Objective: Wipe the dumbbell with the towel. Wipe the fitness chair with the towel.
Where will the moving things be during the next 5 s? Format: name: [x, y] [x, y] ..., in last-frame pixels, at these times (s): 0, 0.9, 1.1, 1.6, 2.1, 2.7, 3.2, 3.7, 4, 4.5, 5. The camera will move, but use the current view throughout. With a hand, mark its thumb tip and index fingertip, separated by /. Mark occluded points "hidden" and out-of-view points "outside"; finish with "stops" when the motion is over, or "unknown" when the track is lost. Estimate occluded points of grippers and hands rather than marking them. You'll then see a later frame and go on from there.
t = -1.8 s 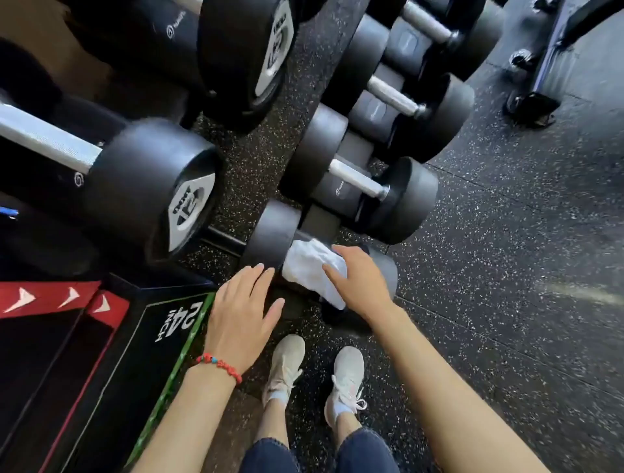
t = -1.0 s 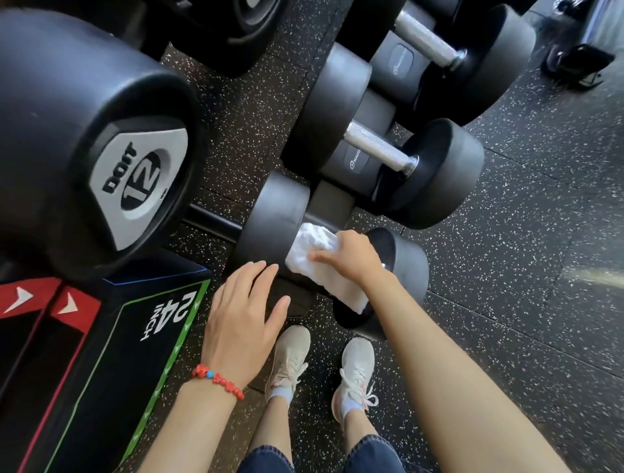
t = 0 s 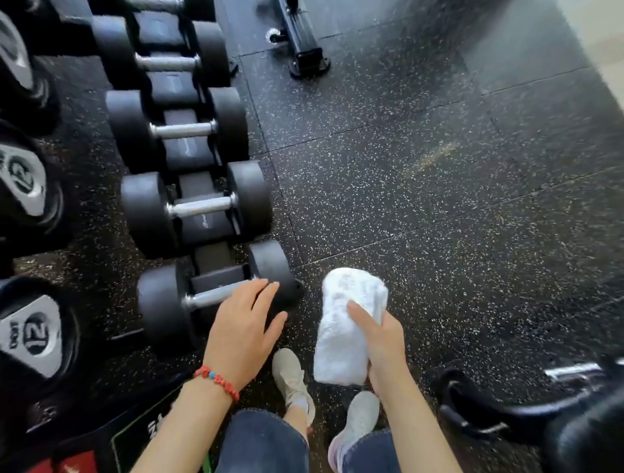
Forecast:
white towel: [346, 325] outside outside outside outside outside outside [608, 427] outside [593, 471] [620, 416]
left hand: [280, 313]/[269, 289] outside outside outside outside outside/[579, 461] outside/[568, 458] outside/[561, 466] outside/[562, 469] outside/[563, 468] outside/[575, 443]
right hand: [344, 305]/[349, 304] outside outside outside outside outside outside [611, 425]/[612, 407] outside/[613, 460] [598, 471]/[590, 445] [614, 416]/[619, 400]

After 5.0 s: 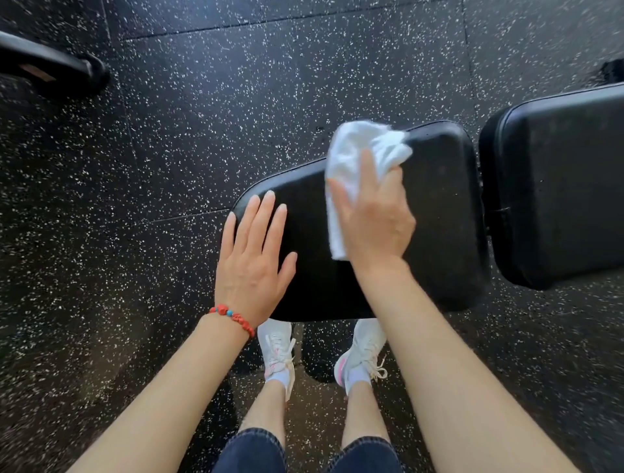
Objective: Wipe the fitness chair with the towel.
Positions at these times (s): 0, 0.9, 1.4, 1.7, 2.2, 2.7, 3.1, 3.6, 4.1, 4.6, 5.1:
white towel: [356, 179] [442, 206] [460, 268] [463, 197] [504, 250] [516, 149] [540, 189] [582, 229] [581, 183] [587, 113] [617, 132]
left hand: [287, 247]/[276, 206] [319, 245]/[314, 205] [354, 257]/[356, 216] [363, 259]/[362, 218] [432, 256]/[423, 213] [450, 235]/[440, 196] [453, 235]/[443, 196] [514, 219]/[504, 178] [527, 195]/[521, 155] [525, 194]/[523, 153] [538, 189]/[533, 145]
right hand: [342, 174]/[365, 158] [436, 199]/[455, 187] [456, 261]/[473, 249] [455, 186]/[479, 167] [495, 245]/[516, 225] [503, 143]/[536, 119] [528, 178]/[557, 158] [571, 220]/[593, 202] [575, 172]/[594, 155] [590, 99]/[605, 87] outside

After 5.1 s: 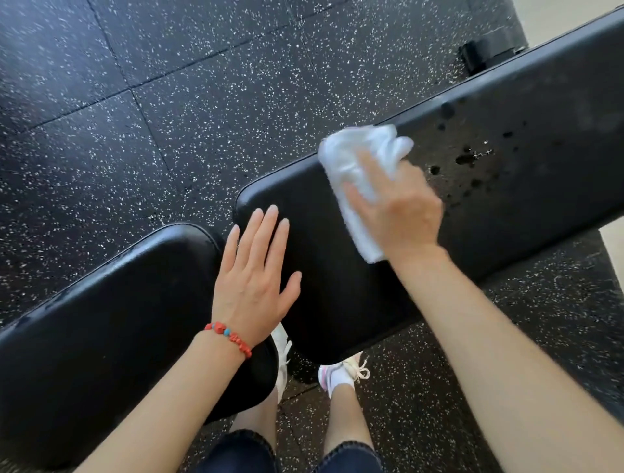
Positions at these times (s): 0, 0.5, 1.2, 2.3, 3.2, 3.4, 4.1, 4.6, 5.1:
white towel: [361, 183] [411, 212] [467, 250] [456, 199] [468, 126] [535, 99] [528, 193] [560, 204] outside
left hand: [291, 266]/[278, 219] [315, 260]/[305, 213] [361, 254]/[351, 210] [410, 202]/[387, 165] [427, 194]/[412, 152] [438, 185]/[427, 142] [476, 183]/[471, 141] [490, 181]/[479, 138] [533, 161]/[521, 122]
right hand: [363, 168]/[380, 152] [400, 202]/[423, 182] [447, 241]/[472, 226] [446, 193]/[456, 173] [470, 116]/[475, 99] [524, 87]/[540, 67] [520, 183]/[535, 167] [554, 191]/[568, 180] [618, 175]/outside

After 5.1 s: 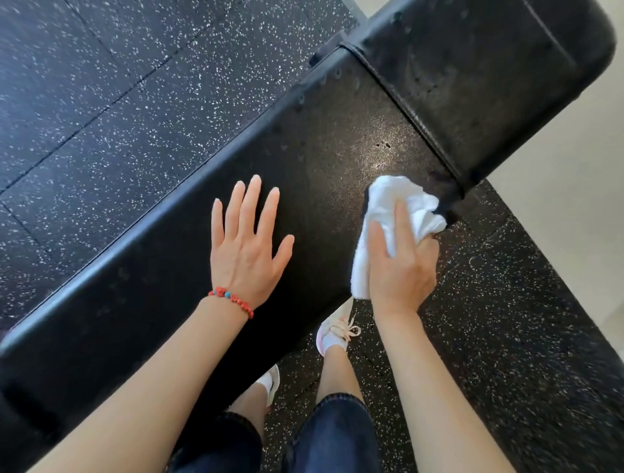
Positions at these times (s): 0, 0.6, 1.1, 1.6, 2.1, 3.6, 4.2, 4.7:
white towel: [388, 229] [371, 169] [343, 123] [258, 176] [291, 211] [403, 81] outside outside
left hand: [285, 231]/[268, 191] [285, 232]/[268, 188] [251, 220]/[218, 187] [236, 226]/[196, 199] [238, 240]/[210, 206] [366, 122]/[334, 92] [381, 86]/[352, 53] [376, 89]/[343, 59]
right hand: [372, 222]/[394, 206] [356, 161]/[370, 142] [325, 113]/[338, 90] [243, 168]/[254, 143] [278, 203]/[290, 181] [388, 71]/[396, 49] outside outside

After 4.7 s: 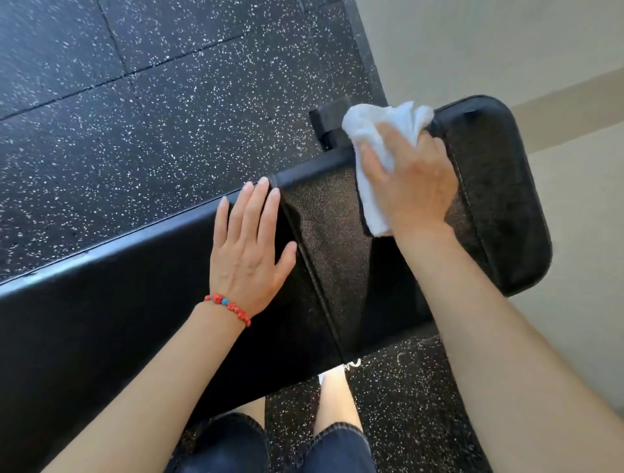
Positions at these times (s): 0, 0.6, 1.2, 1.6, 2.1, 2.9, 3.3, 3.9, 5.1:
white towel: [380, 160] [391, 203] [434, 231] [463, 249] [494, 275] [470, 160] [469, 165] [488, 234] hidden
left hand: [289, 235]/[269, 190] [331, 230]/[315, 183] [363, 250]/[355, 200] [364, 254]/[358, 206] [409, 235]/[403, 187] [409, 212]/[391, 164] [408, 211]/[391, 162] [415, 239]/[399, 190] unknown
right hand: [366, 142]/[386, 134] [378, 195]/[396, 173] [424, 219]/[444, 204] [452, 236]/[476, 228] [482, 259]/[507, 247] [463, 150]/[475, 128] [461, 155]/[470, 134] [478, 226]/[490, 202] unknown

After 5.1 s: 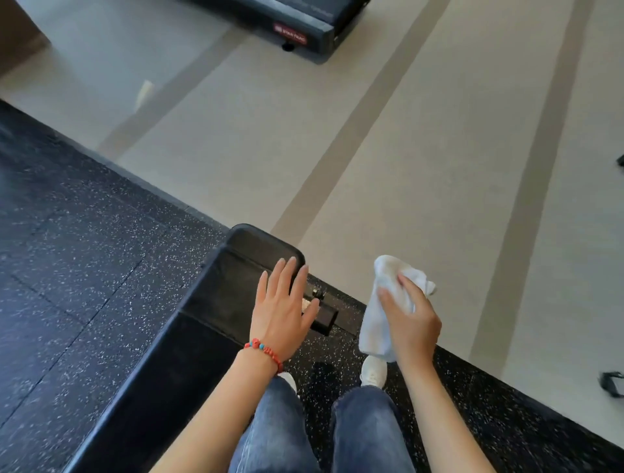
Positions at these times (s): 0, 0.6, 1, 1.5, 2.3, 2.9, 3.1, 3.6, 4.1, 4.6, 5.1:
white towel: [388, 304] [537, 270] [543, 197] [471, 75] outside outside outside outside outside outside outside
left hand: [314, 298]/[302, 267] [452, 251]/[434, 219] [467, 189]/[450, 163] [417, 84]/[399, 69] outside/[293, 20] outside outside outside outside outside outside
right hand: [381, 287]/[393, 275] [529, 251]/[538, 240] [539, 179]/[544, 170] [466, 63]/[470, 55] outside outside outside outside outside outside outside

